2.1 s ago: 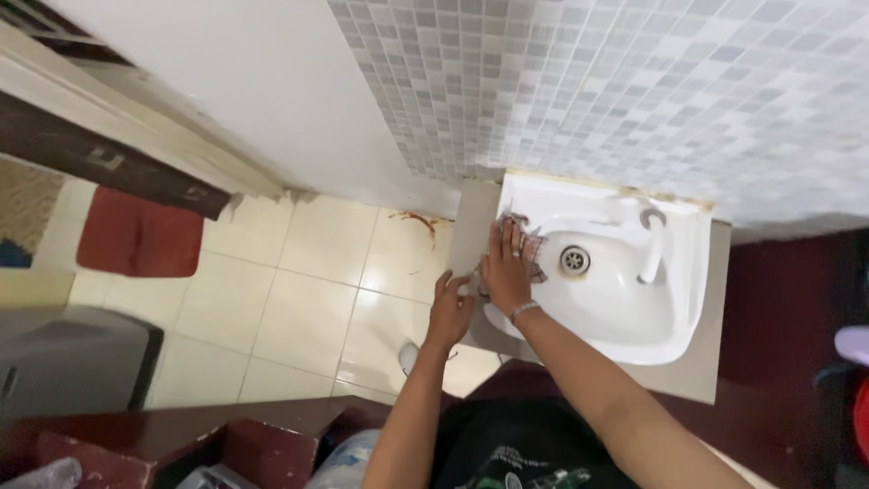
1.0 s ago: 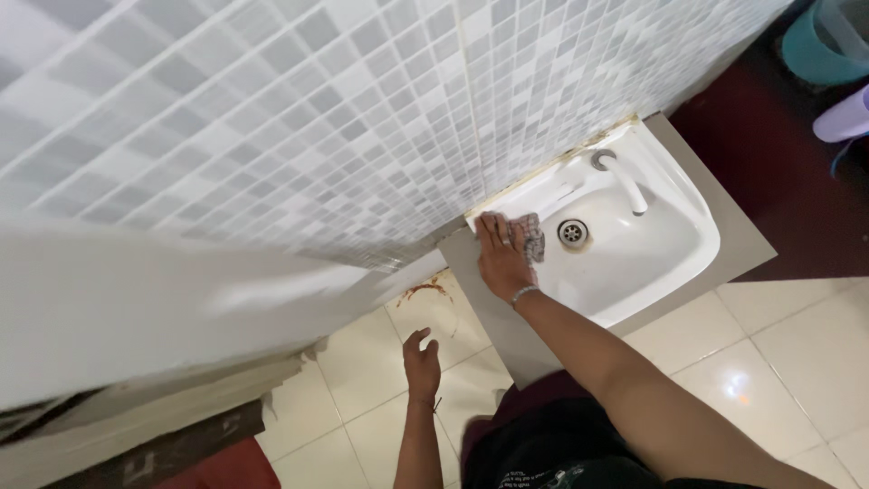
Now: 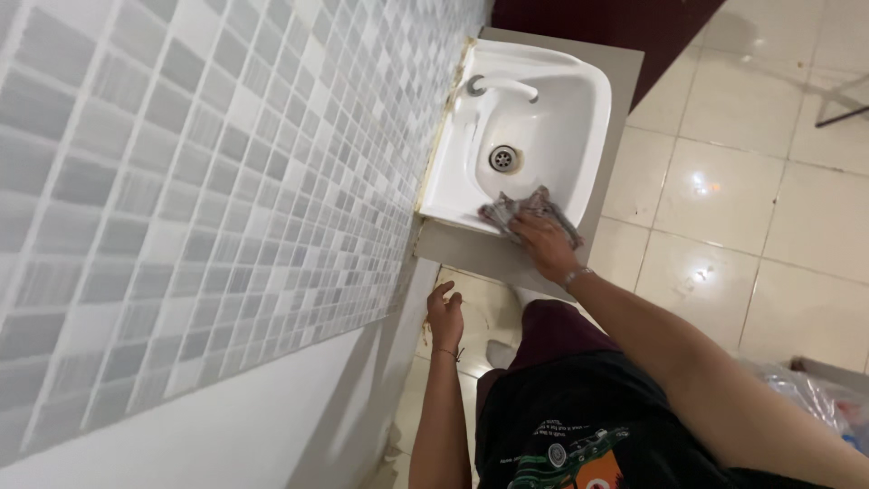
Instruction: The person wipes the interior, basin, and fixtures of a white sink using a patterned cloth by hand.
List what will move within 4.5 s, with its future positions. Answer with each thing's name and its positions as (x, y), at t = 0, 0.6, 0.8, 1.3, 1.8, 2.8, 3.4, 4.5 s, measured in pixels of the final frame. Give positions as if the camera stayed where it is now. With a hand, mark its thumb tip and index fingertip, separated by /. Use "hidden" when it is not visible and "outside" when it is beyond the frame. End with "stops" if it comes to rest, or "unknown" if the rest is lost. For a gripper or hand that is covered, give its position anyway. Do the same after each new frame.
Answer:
checkered cloth: (527, 216) (471, 155) (475, 145) (475, 193) (552, 215) (570, 101) (555, 184) (523, 160)
left hand: (457, 295)/(453, 284) (454, 244)/(459, 234) (450, 234)/(456, 225) (458, 241)/(465, 234) (489, 228)/(497, 221) (536, 221)/(535, 207) (541, 230)/(539, 217) (551, 194)/(543, 194)
right hand: (523, 237)/(511, 223) (451, 142)/(468, 133) (460, 122)/(482, 117) (460, 205)/(473, 184) (533, 237)/(547, 214) (555, 120)/(566, 92) (547, 214)/(545, 202) (535, 180)/(511, 185)

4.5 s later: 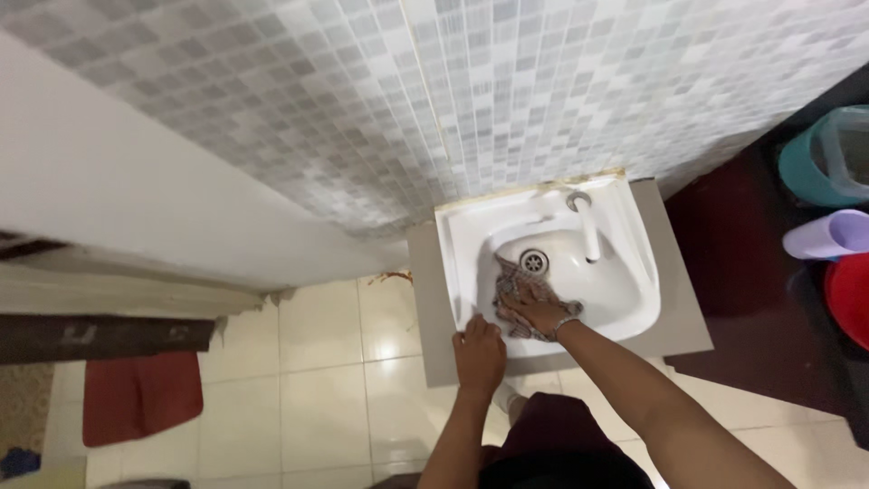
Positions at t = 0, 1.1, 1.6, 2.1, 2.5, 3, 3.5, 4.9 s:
checkered cloth: (525, 297) (610, 220) (618, 262) (594, 301) (506, 307) (459, 227) (456, 271) (469, 265)
left hand: (498, 336)/(495, 329) (522, 322)/(498, 313) (532, 332)/(505, 319) (520, 367)/(503, 346) (477, 369)/(471, 356) (406, 370)/(406, 359) (380, 309)/(386, 300) (424, 261)/(435, 260)
right hand: (512, 317)/(498, 298) (599, 224)/(599, 179) (613, 256)/(604, 218) (572, 324)/(572, 309) (485, 340)/(480, 307) (436, 267)/(445, 224) (451, 315)/(459, 273) (457, 260)/(486, 256)

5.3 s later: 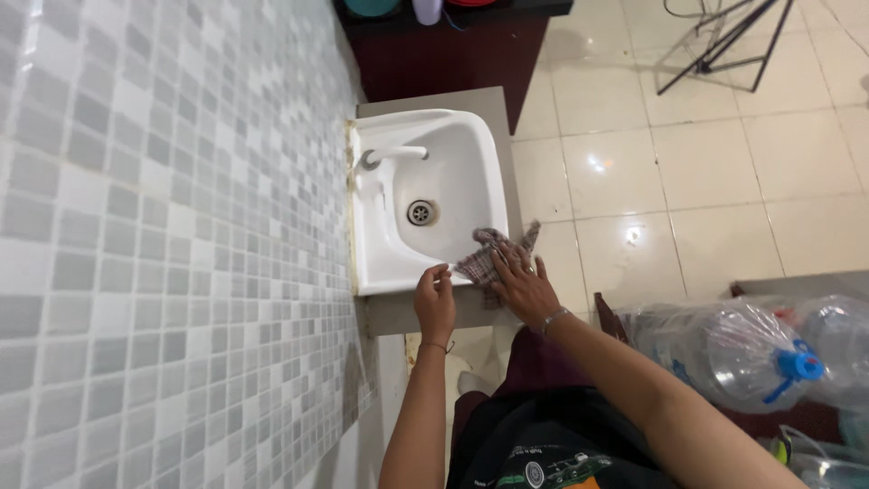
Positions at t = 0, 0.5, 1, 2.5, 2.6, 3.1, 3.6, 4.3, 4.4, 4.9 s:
checkered cloth: (494, 257) (474, 188) (486, 200) (441, 207) (452, 211) (493, 171) (445, 111) (395, 99) (409, 101) (466, 153)
left hand: (445, 277)/(446, 269) (456, 250)/(457, 243) (470, 240)/(465, 231) (472, 230)/(460, 225) (477, 232)/(463, 227) (509, 217)/(485, 234) (488, 170)/(470, 182) (480, 151)/(466, 160) (482, 154)/(467, 164) (529, 231)/(515, 235)
right hand: (495, 285)/(496, 252) (469, 191)/(458, 164) (467, 247)/(451, 218) (435, 228)/(409, 215) (449, 231)/(421, 225) (503, 176)/(470, 171) (429, 113)/(392, 107) (400, 110)/(362, 110) (426, 110)/(392, 114) (481, 170)/(459, 175)

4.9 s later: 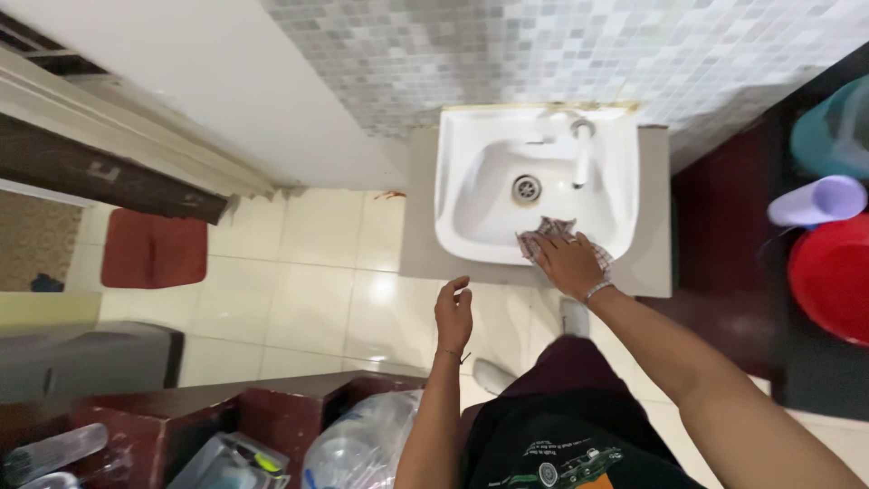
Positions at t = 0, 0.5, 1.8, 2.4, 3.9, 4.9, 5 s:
checkered cloth: (558, 243) (461, 225) (438, 233) (499, 194) (451, 251) (476, 247) (465, 253)
left hand: (465, 290)/(465, 277) (422, 275)/(423, 264) (355, 217)/(364, 213) (386, 208)/(394, 208) (402, 206)/(406, 203) (429, 218)/(438, 211) (425, 220)/(438, 210)
right hand: (537, 255)/(537, 235) (430, 246)/(444, 208) (413, 241)/(441, 225) (498, 170)/(507, 180) (422, 237)/(451, 237) (442, 230)/(470, 234) (432, 238)/(456, 246)

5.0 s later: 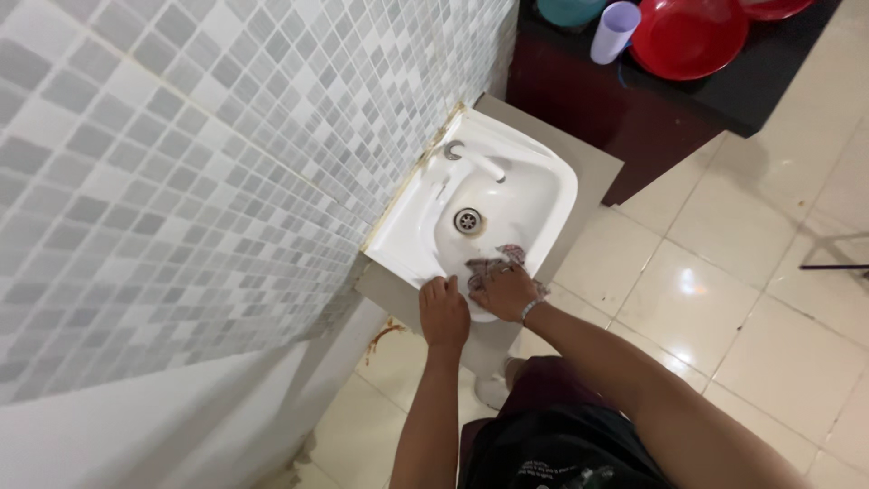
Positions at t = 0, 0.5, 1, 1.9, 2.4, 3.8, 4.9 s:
checkered cloth: (501, 273) (529, 244) (512, 210) (546, 218) (532, 140) (511, 234) (412, 258)
left hand: (456, 292)/(453, 276) (456, 286)/(444, 270) (465, 283)/(451, 272) (507, 278)/(476, 272) (504, 263)/(474, 276) (510, 346)/(494, 342) (420, 376)/(408, 366)
right hand: (472, 296)/(488, 278) (516, 240)/(516, 225) (497, 227)/(483, 198) (563, 228)/(538, 204) (527, 154)/(501, 131) (500, 266)/(478, 256) (425, 286)/(390, 263)

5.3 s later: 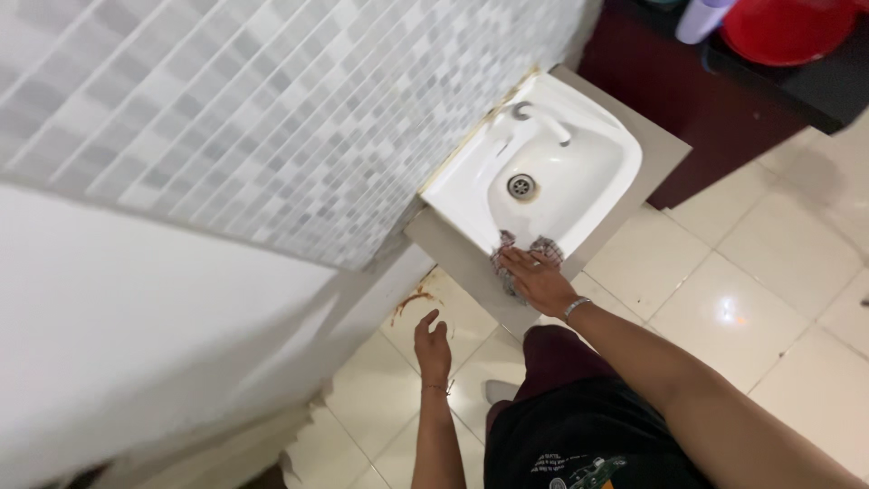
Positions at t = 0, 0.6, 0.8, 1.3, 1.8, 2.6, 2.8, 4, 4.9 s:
checkered cloth: (525, 261) (485, 199) (485, 184) (475, 225) (532, 257) (509, 187) (509, 204) (548, 221) (566, 218)
left hand: (442, 323)/(438, 310) (455, 277)/(452, 269) (460, 264)/(459, 255) (451, 244)/(460, 242) (469, 205)/(476, 205) (470, 188)/(477, 183) (473, 188)/(477, 183) (529, 216)/(528, 218) (563, 277)/(558, 265)
right hand: (515, 281)/(502, 256) (472, 165)/(497, 149) (505, 134)/(533, 140) (454, 217)/(478, 205) (518, 246)/(536, 232) (488, 182)/(505, 164) (493, 203)/(499, 185) (569, 211)/(574, 199) (584, 227)/(579, 204)

